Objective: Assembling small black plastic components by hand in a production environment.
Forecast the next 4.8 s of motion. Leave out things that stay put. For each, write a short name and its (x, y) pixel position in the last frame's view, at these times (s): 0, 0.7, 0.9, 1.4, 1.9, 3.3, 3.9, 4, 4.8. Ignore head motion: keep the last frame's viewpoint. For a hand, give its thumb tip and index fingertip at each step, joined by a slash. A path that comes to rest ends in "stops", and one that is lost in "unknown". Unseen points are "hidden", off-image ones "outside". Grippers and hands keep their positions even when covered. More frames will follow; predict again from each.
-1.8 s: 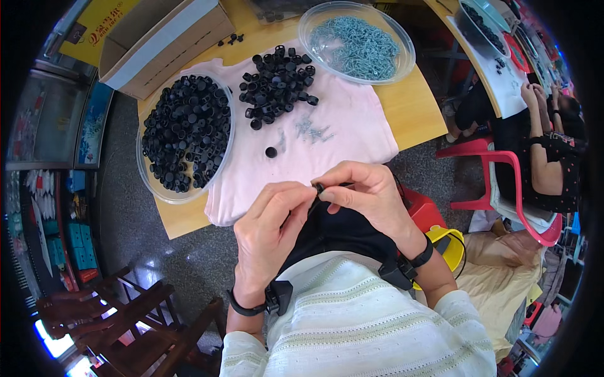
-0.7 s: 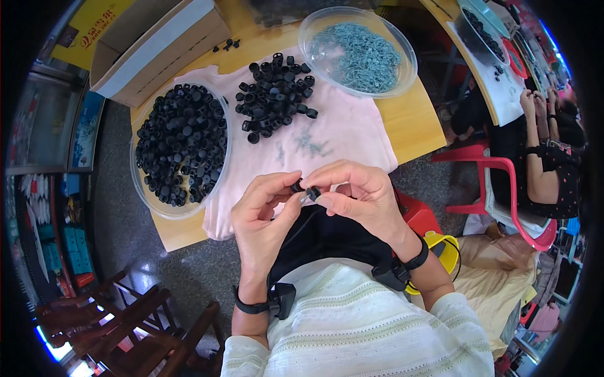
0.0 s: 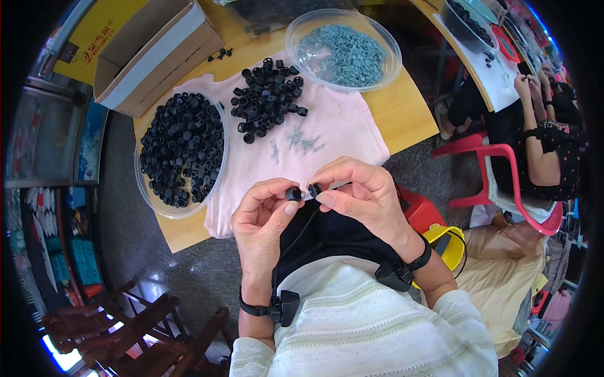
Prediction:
black plastic cap: (293, 194) (287, 195) (286, 196) (292, 194) (295, 193) (305, 181) (272, 49) hidden hidden
small black plastic plunger: (314, 189) (302, 196) (299, 197) (302, 193) (301, 193) (306, 182) hidden hidden hidden
small metal spring: (305, 195) (293, 197) (291, 198) hidden hidden hidden hidden hidden hidden
left hand: (294, 203)/(285, 183) (281, 206)/(275, 186) (282, 207)/(274, 187) (290, 209)/(279, 188) (293, 208)/(282, 190) (303, 195)/(293, 188) (263, 58)/(256, 52) outside (262, 145)/(252, 135)
right hand: (326, 196)/(314, 183) (311, 206)/(310, 191) (309, 207)/(310, 193) (312, 203)/(315, 191) (317, 204)/(306, 183) (316, 189)/(309, 168) (314, 171)/(322, 127) (318, 168)/(323, 129) (322, 150)/(319, 140)

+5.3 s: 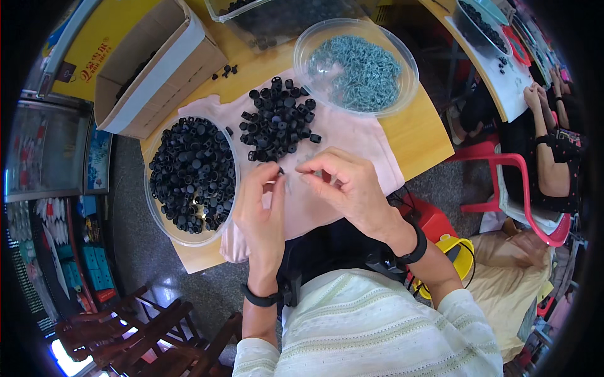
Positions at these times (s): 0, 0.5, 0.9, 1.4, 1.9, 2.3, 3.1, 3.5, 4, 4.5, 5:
small black plastic plunger: (280, 172) (322, 216) (326, 212) (333, 202) (327, 197) (320, 194) hidden hidden hidden hidden hidden
small metal spring: hidden hidden hidden hidden hidden hidden (287, 186) (296, 187) (302, 190) (300, 192) (300, 205)
left hand: (281, 180)/(275, 168) (316, 221)/(315, 206) (320, 224)/(315, 203) (285, 190)/(281, 174) (280, 192)/(275, 174) (274, 192)/(273, 176) (277, 192)/(276, 185) (291, 199)/(287, 191) (294, 198)/(290, 194) (292, 197)/(296, 197) (283, 197)/(300, 219)
right hand: (311, 179)/(306, 170) (329, 212)/(319, 207) (337, 213)/(324, 206) (343, 202)/(330, 196) (332, 205)/(327, 192) (331, 200)/(327, 190) (299, 189)/(303, 184) (310, 193)/(310, 187) (317, 196)/(316, 191) (316, 201)/(316, 194) (316, 210)/(317, 206)

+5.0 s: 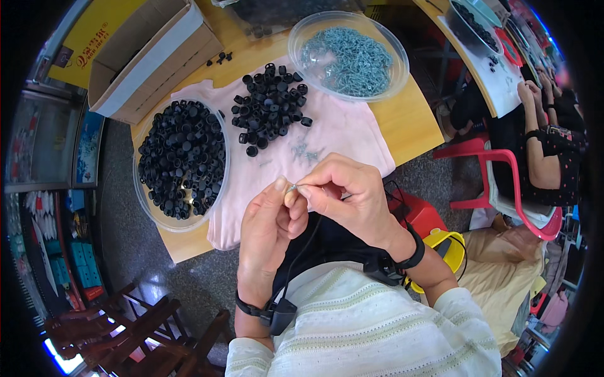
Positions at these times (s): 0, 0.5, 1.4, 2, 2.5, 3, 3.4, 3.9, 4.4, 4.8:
small metal spring: (292, 187) (303, 187) (309, 192) (309, 199) (314, 195) (311, 194) (312, 191) (311, 193) (306, 188) (307, 193)
left hand: (274, 179)/(291, 201) (297, 193)/(292, 185) (297, 194)/(303, 194) (302, 201)/(300, 194) (306, 203)/(304, 192) (303, 198)/(303, 191) (301, 196)/(302, 189) (299, 197)/(297, 191) (298, 193)/(304, 192) (296, 192)/(307, 199)
right hand: (308, 192)/(309, 187) (315, 194)/(316, 191) (323, 199)/(321, 191) (323, 199)/(319, 190) (325, 195)/(321, 199) (320, 201)/(325, 193) (324, 196)/(328, 187) (330, 189)/(320, 197) (324, 189)/(316, 179) (323, 196)/(319, 184)

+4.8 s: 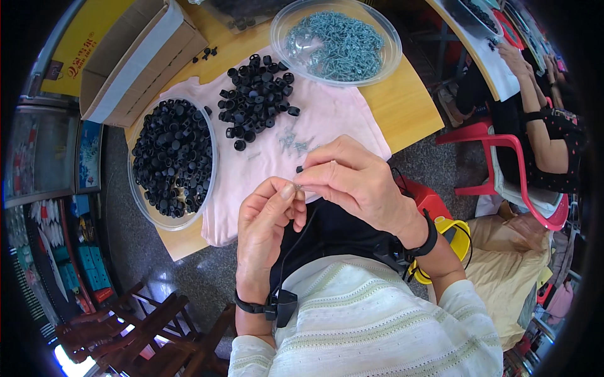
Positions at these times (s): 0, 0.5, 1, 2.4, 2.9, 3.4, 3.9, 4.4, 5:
left hand: (284, 186)/(296, 192) (294, 189)/(288, 182) (289, 182)/(290, 181) (284, 184)/(292, 180) (288, 184)/(295, 182) (286, 187)/(288, 179) (277, 185)/(281, 178) (290, 191)/(286, 182) (286, 186)/(295, 193)
right hand: (312, 189)/(306, 176) (311, 181)/(311, 174) (311, 185)/(313, 179) (310, 185)/(307, 176) (311, 187)/(307, 178) (303, 193)/(306, 183) (303, 191)/(305, 182) (309, 195)/(312, 189) (317, 194)/(317, 189)

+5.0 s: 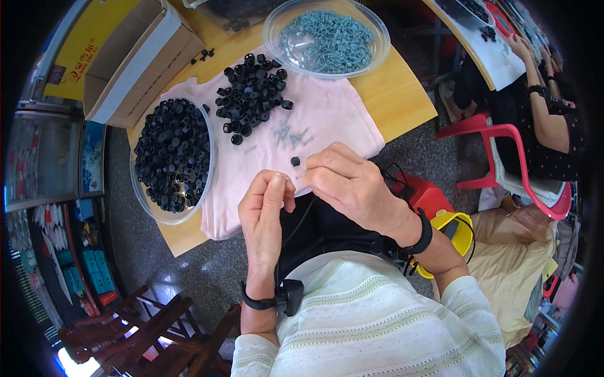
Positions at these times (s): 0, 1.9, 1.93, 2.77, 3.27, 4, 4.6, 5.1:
small black plastic plunger: (295, 161) (304, 168) (303, 168) (302, 174) (302, 174) (300, 170) (297, 179) (303, 188)
black plastic cap: (237, 139) (237, 139) (237, 139) (237, 139) (237, 139) (237, 142) (275, 168) (281, 185)
small metal spring: (288, 178) (289, 178) (290, 178) (295, 177) (298, 176) (292, 172) (287, 181) (293, 193)
left hand: (281, 177)/(290, 184) (276, 183)/(276, 175) (277, 183)/(277, 175) (291, 188)/(288, 178) (291, 188)/(287, 176) (247, 150)/(230, 142) (282, 183)/(265, 166) (280, 198)/(273, 180)
right hand: (312, 183)/(311, 178) (316, 165)/(301, 160) (316, 164)/(301, 160) (312, 175)/(298, 165) (312, 175)/(300, 164) (306, 173)/(302, 162) (307, 189)/(299, 170) (315, 195)/(305, 177)

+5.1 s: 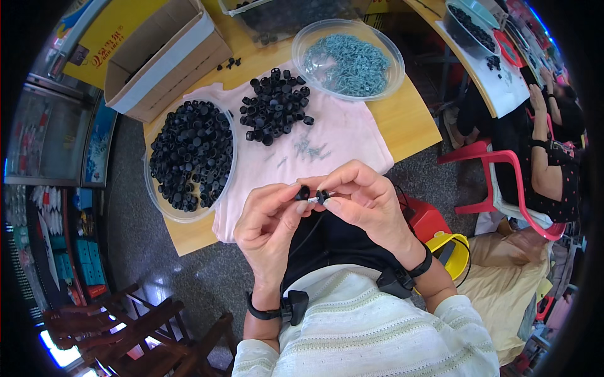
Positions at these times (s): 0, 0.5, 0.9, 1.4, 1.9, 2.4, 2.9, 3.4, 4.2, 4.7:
small black plastic plunger: (322, 196) (326, 189) (326, 186) (321, 184) (312, 189) (311, 192) (309, 193) (309, 191) (313, 182) (306, 177)
black plastic cap: (302, 192) (311, 187) (306, 183) (301, 186) (300, 187) (300, 189) (304, 190) (304, 189) (314, 179) (308, 177)
small metal spring: (312, 200) (317, 191) (315, 189) (309, 187) hidden hidden hidden hidden hidden hidden
left hand: (298, 205)/(293, 188) (306, 202)/(300, 186) (304, 200)/(292, 180) (294, 200)/(285, 185) (285, 199)/(283, 183) (285, 200)/(285, 180) (292, 202)/(288, 183) (297, 203)/(291, 184) (304, 195)/(297, 179) (301, 192)/(293, 178)
right hand: (332, 204)/(325, 186) (338, 194)/(326, 179) (338, 192)/(326, 176) (330, 195)/(325, 176) (320, 201)/(324, 183) (321, 200)/(320, 185) (319, 203)/(318, 187) (324, 204)/(318, 186) (326, 195)/(321, 172) (323, 190)/(318, 165)

